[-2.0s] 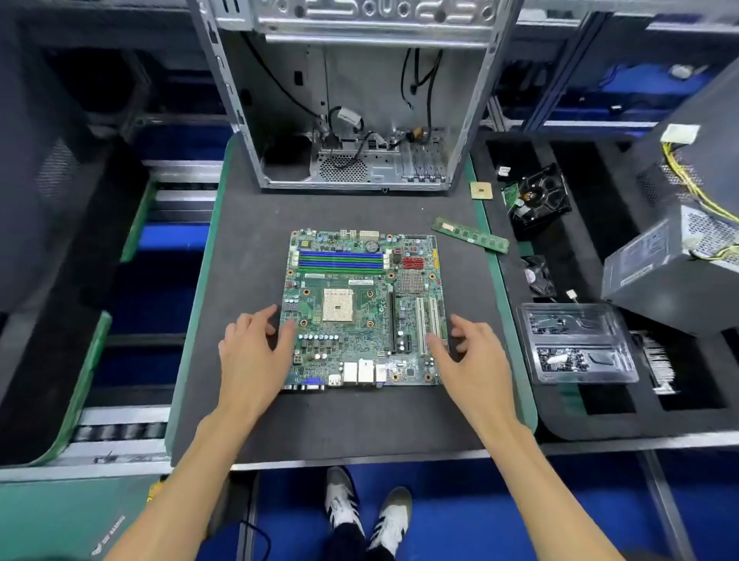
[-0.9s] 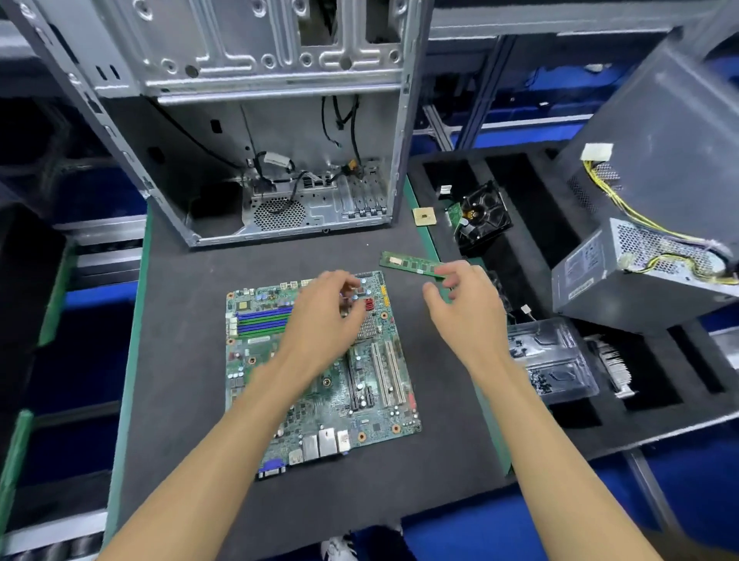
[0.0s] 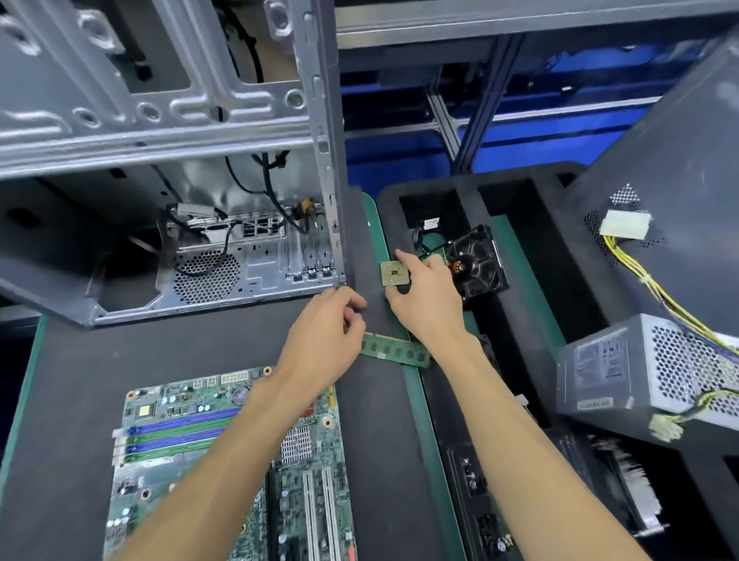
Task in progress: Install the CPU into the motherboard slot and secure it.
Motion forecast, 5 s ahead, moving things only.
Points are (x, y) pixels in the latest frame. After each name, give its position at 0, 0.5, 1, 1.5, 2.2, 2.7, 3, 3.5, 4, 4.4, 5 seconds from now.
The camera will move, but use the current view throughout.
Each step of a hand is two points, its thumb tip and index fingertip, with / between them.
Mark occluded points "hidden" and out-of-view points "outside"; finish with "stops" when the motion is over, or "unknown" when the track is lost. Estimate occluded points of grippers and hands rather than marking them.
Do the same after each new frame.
square CPU chip: (395, 273) (403, 279) (325, 389) (209, 493) (146, 540) (128, 517) (135, 532) (173, 533) stops
left hand: (352, 313)/(365, 306) (355, 310)/(363, 298) (310, 367)/(322, 382) (188, 516)/(199, 447) (125, 554)/(139, 498) (143, 533)/(135, 484) (150, 545)/(145, 499) (186, 543)/(184, 493) (187, 534)/(188, 491) stops
right hand: (390, 284)/(400, 248) (388, 288)/(409, 272) (320, 394)/(318, 372) (226, 482)/(217, 454) (191, 508)/(175, 519) (205, 490)/(194, 481) (198, 547)/(212, 484) (204, 486)/(211, 475) (207, 467)/(209, 465) stops

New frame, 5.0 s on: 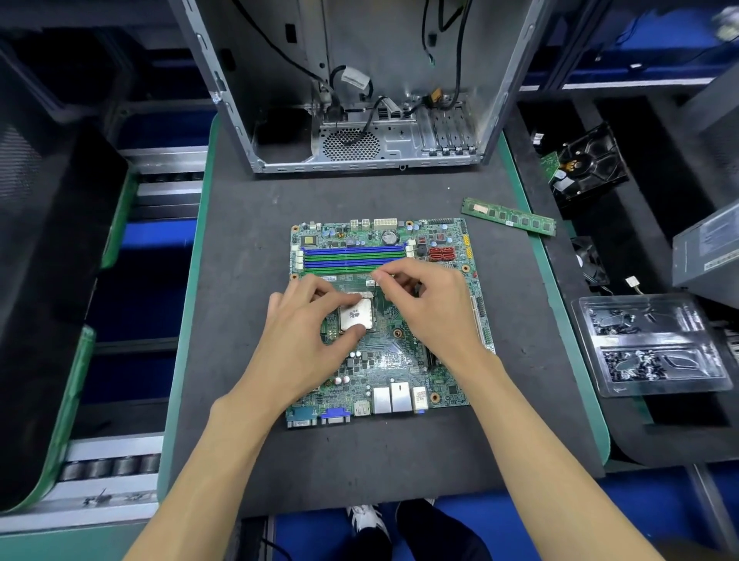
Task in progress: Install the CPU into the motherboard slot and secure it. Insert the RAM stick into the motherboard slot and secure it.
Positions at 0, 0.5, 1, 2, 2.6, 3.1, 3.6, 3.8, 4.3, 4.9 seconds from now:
left hand: (358, 326)/(359, 295) (356, 311)/(356, 292) (351, 343)/(368, 322) (346, 340)/(366, 324) (338, 343)/(363, 322) (341, 343)/(364, 321) (359, 333)/(360, 299) (356, 327)/(357, 300) (462, 231)/(465, 210) (470, 216)/(475, 201)
right hand: (378, 273)/(374, 274) (376, 273)/(374, 275) (378, 273)/(374, 277) (380, 306)/(378, 310) (375, 333)/(382, 331) (369, 331)/(379, 331) (379, 310)/(382, 315) (398, 296)/(400, 303) (495, 239)/(491, 229) (511, 217)/(504, 198)

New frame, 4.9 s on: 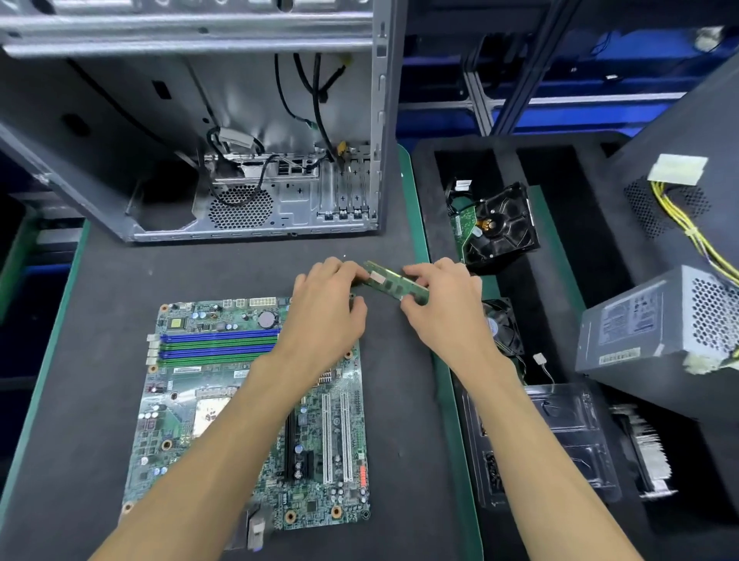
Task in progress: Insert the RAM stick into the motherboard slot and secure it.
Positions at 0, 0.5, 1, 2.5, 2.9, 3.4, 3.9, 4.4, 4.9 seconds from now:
green RAM stick: (398, 285) (365, 260) (242, 305) (206, 326) (217, 333) (234, 329) (230, 334) (173, 340) (168, 344)
left hand: (357, 295)/(366, 276) (352, 304)/(356, 292) (194, 310)/(204, 296) (141, 335)/(173, 320) (202, 339)/(225, 328) (225, 328)/(231, 326) (227, 330)/(235, 325) (141, 324)/(151, 339) (141, 329)/(152, 343)
right hand: (407, 291)/(403, 269) (362, 273)/(369, 268) (276, 295)/(271, 291) (241, 322)/(231, 314) (241, 332)/(236, 322) (301, 326)/(282, 320) (259, 322)/(254, 319) (161, 320)/(170, 326) (149, 327)/(163, 338)

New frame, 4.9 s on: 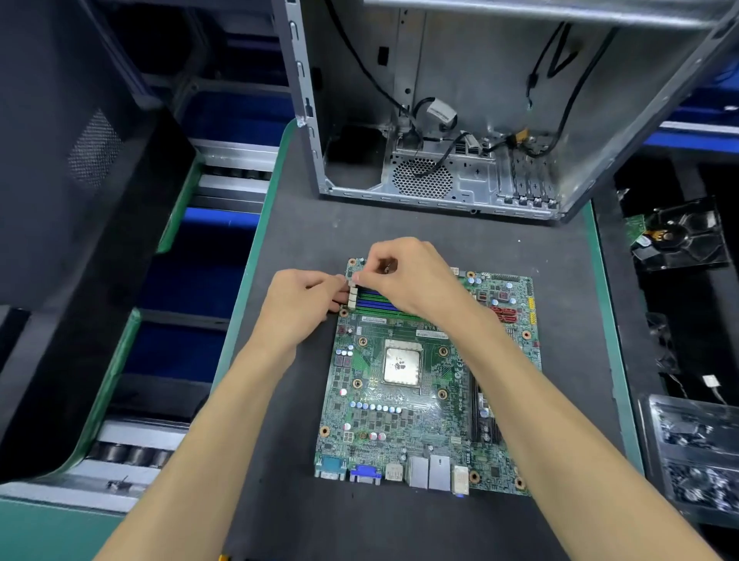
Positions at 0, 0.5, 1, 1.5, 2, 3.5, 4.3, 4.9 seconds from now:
green RAM stick: (372, 291) (375, 294) (376, 294) (401, 289) (456, 298) (453, 295) (441, 290) (439, 291)
left hand: (340, 273)/(352, 288) (346, 263)/(353, 286) (351, 276)/(352, 291) (376, 267)/(388, 269) (467, 283)/(461, 295) (469, 284)/(456, 296) (457, 291)/(462, 289) (458, 290)/(463, 285)
right hand: (351, 273)/(369, 285) (360, 277)/(373, 284) (354, 277)/(371, 283) (404, 246)/(404, 241) (475, 292)/(482, 313) (465, 287)/(474, 318) (475, 299)/(474, 313) (475, 299)/(474, 315)

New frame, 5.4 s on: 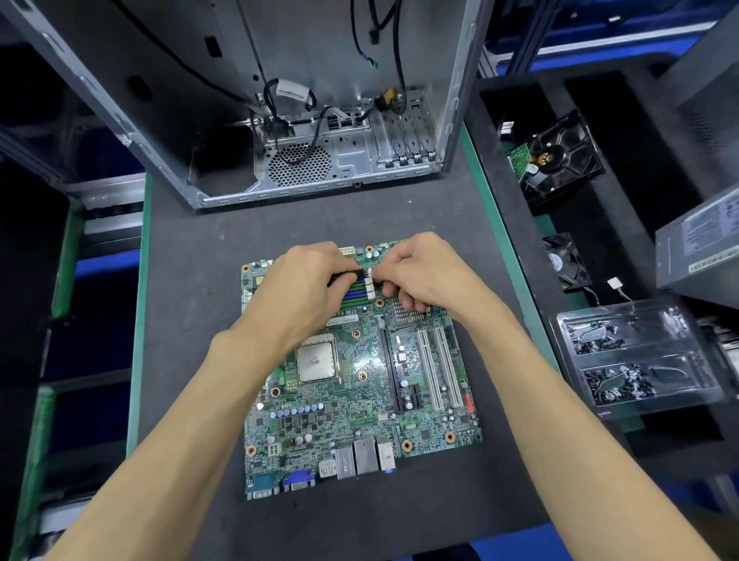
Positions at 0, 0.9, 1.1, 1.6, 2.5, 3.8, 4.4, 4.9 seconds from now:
green RAM stick: (335, 276) (344, 273) (345, 274) (332, 278) (335, 281) (308, 280) stops
left hand: (353, 269)/(361, 267) (351, 268)/(356, 269) (349, 266)/(351, 273) (350, 263)/(358, 261) (360, 267)/(359, 269) (240, 231)/(243, 245) (281, 279)/(266, 294) (243, 298)/(249, 302)
right hand: (377, 274)/(380, 289) (377, 273)/(381, 289) (376, 271)/(383, 290) (378, 272)/(382, 284) (378, 272)/(380, 284) (355, 268)/(377, 283) stops

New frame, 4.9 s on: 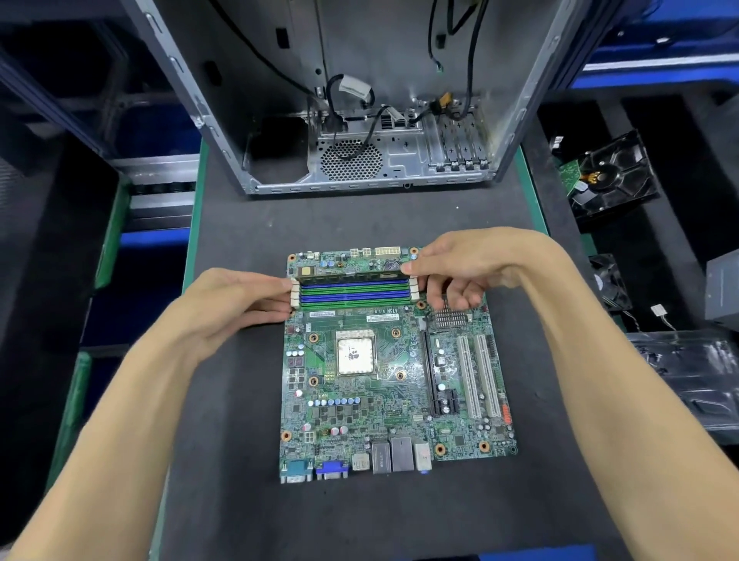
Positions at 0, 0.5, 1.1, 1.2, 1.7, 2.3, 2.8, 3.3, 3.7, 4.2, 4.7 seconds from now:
green RAM stick: (352, 278) (351, 277) (353, 278) (353, 277) (352, 278) (353, 277) (353, 278) (327, 286) (320, 286) (328, 276) (379, 272)
left hand: (290, 287)/(293, 291) (293, 281)/(293, 289) (308, 265)/(294, 291) (310, 269)/(295, 289) (309, 266)/(294, 294) (311, 266)/(283, 295) (310, 269)/(277, 299) (307, 269)/(287, 300) (302, 272)/(284, 300) (303, 267)/(287, 300) (401, 269)/(397, 272)
right hand: (398, 269)/(419, 287) (397, 268)/(422, 287) (400, 270)/(419, 286) (400, 271)/(417, 285) (401, 268)/(419, 283) (395, 267)/(431, 295) (399, 266)/(428, 292) (296, 272)/(306, 279) (303, 275)/(314, 281) (313, 265)/(315, 270) (411, 264)/(421, 277)

